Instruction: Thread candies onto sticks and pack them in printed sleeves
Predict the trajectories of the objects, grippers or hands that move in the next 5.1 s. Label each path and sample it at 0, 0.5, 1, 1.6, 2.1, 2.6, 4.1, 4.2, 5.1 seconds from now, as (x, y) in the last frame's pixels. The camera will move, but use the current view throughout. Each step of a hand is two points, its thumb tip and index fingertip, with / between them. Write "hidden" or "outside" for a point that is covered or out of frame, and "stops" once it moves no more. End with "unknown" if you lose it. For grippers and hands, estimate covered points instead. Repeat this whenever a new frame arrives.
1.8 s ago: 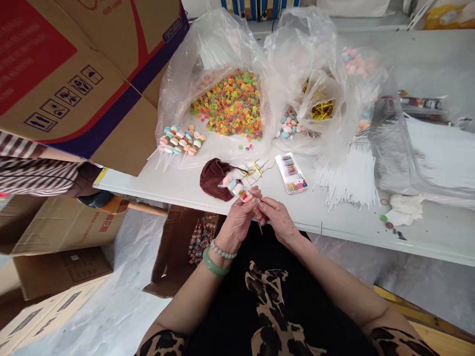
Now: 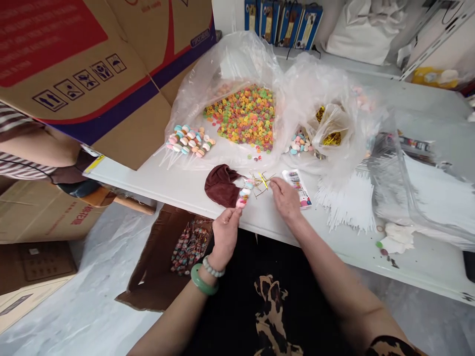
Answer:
candy skewer in printed sleeve: (243, 197) (239, 192) (259, 195) (276, 214) (260, 226) (245, 237) hidden hidden hidden
gold twist tie: hidden (272, 189) (253, 209) (256, 218) (256, 215) (256, 212) hidden hidden hidden
clear printed sleeve: hidden hidden hidden hidden hidden (288, 190) (300, 187) (287, 187) (152, 194)
left hand: (243, 210)/(243, 217) (239, 201)/(236, 212) (257, 207)/(252, 217) (262, 222)/(260, 232) (256, 224)/(260, 227) (252, 219)/(258, 231) (294, 190)/(289, 195) (282, 188)/(276, 193) (177, 198)/(174, 197)
right hand: (270, 184)/(266, 189) (275, 191)/(270, 194) (260, 211)/(254, 212) (259, 229)/(258, 216) (260, 222)/(264, 226) (256, 223)/(260, 227) (307, 196)/(303, 194) (310, 196)/(307, 192) (203, 159)/(203, 161)

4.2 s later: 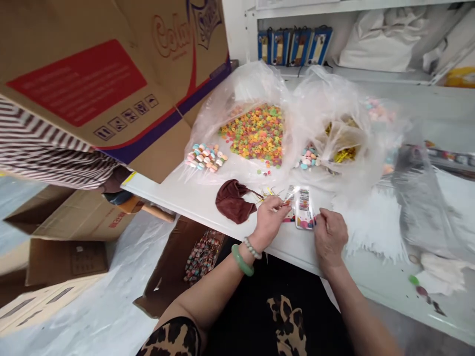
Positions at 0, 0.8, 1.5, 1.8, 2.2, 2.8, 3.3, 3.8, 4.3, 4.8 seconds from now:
clear printed sleeve: (288, 206) (165, 208) (167, 184) (177, 187) (201, 204) (245, 224) (271, 232) (265, 248) (245, 205) (256, 213)
pastel marshmallow candy skewer: hidden (218, 163) (229, 174) (223, 194) (236, 204) (254, 199) (270, 190) (254, 203) (265, 199) (258, 200)
left hand: (287, 205)/(282, 210) (188, 211)/(186, 210) (194, 182)/(192, 182) (207, 181)/(212, 183) (224, 194)/(225, 198) (265, 225)/(260, 222) (234, 213)/(231, 216) (271, 235)/(267, 234) (259, 206)/(258, 210) (257, 206)/(253, 207)
right hand: (319, 214)/(316, 210) (214, 174)/(214, 176) (239, 183)/(241, 183) (239, 202)/(240, 204) (249, 212)/(250, 216) (260, 215)/(260, 215) (276, 210)/(277, 211) (266, 217)/(266, 219) stops

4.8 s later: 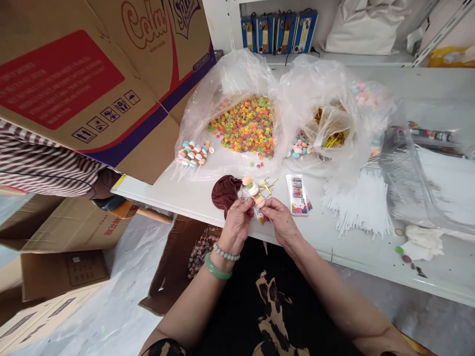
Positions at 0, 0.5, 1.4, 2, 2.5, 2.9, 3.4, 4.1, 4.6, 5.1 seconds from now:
clear printed sleeve: (252, 203) (251, 207) (245, 203) (258, 208) (238, 201) (227, 196) stops
pastel marshmallow candy skewer: (254, 192) (252, 196) (259, 193) (262, 194) (265, 194) (253, 205) (250, 208) (256, 202) stops
left hand: (253, 198)/(250, 199) (239, 190)/(241, 191) (257, 200)/(256, 202) (260, 201)/(261, 209) (233, 192)/(235, 193) (223, 191)/(222, 189) (223, 190)/(225, 189) (225, 191)/(226, 189) (223, 192)/(224, 191) (225, 191)/(227, 192)
right hand: (263, 207)/(264, 210) (262, 210)/(264, 214) (267, 210)/(270, 213) (266, 210)/(270, 213) (279, 210)/(279, 216) (271, 219)/(273, 226) (267, 222)/(270, 229) (270, 218)/(272, 226) (270, 221)/(269, 228) (271, 221)/(267, 225)

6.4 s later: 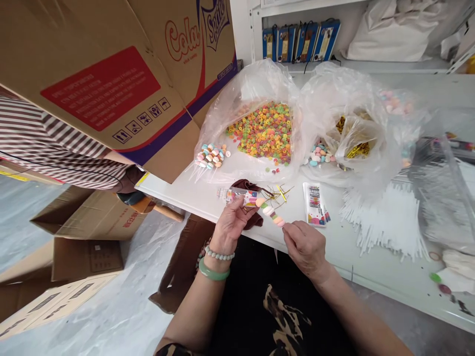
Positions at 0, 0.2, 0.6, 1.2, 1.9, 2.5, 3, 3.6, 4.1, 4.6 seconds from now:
clear printed sleeve: (239, 197) (234, 198) (236, 196) (234, 196) (243, 197) (242, 192) (245, 195) (246, 199) (245, 201) (248, 197)
left hand: (242, 196)/(244, 194) (246, 197)/(247, 198) (244, 192)/(246, 199) (246, 195)/(246, 201) (248, 194)/(256, 201) (249, 195)/(254, 200) (256, 201)/(259, 205) (261, 206)/(263, 208) (255, 208)/(258, 208) (256, 207)/(259, 205)
right hand: (289, 229)/(283, 232) (289, 230)/(283, 234) (289, 227)/(286, 233) (292, 228)/(288, 232) (293, 227)/(290, 232) (291, 230)/(286, 232) (281, 229)/(282, 233) (285, 228)/(281, 234) (281, 233)/(277, 237) (280, 232)/(275, 236)

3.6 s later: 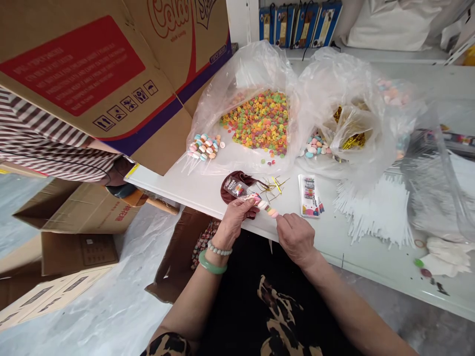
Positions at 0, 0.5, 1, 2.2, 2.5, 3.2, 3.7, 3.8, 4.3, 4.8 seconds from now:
left hand: (256, 198)/(258, 200) (250, 199)/(253, 200) (251, 199)/(254, 197) (258, 199)/(258, 201) (249, 194)/(252, 195) (252, 196)/(254, 200) (246, 193)/(247, 198) (246, 193)/(247, 198) (251, 196)/(254, 200) (257, 202)/(259, 204)

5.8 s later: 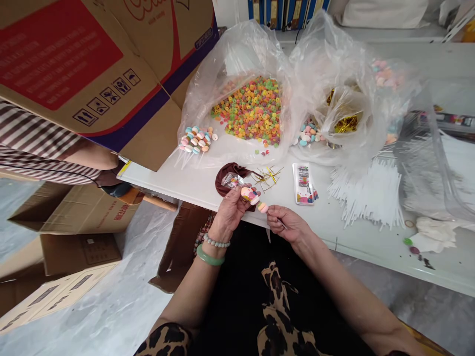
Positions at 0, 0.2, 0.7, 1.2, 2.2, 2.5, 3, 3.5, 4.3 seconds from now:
clear printed sleeve: (237, 185) (236, 185) (240, 187) (239, 189) (246, 189) (248, 185) (251, 187) (248, 187) (245, 181)
pastel marshmallow candy skewer: (255, 200) (254, 199) (253, 199) (254, 200) (254, 196) (255, 195) (255, 193) (254, 193) (248, 185)
left hand: (238, 183)/(247, 186) (244, 187)/(247, 187) (253, 193)/(254, 194) (248, 192)/(252, 198) (253, 189)/(261, 191) (257, 195)/(263, 199) (268, 200)/(271, 203) (253, 186)/(252, 184) (260, 196)/(258, 200)
right hand: (268, 213)/(272, 213) (267, 210)/(270, 213) (268, 208)/(266, 212) (272, 208)/(268, 212) (267, 207)/(265, 212) (268, 207)/(262, 207) (269, 202)/(268, 209) (265, 206)/(269, 211) (269, 205)/(269, 211)

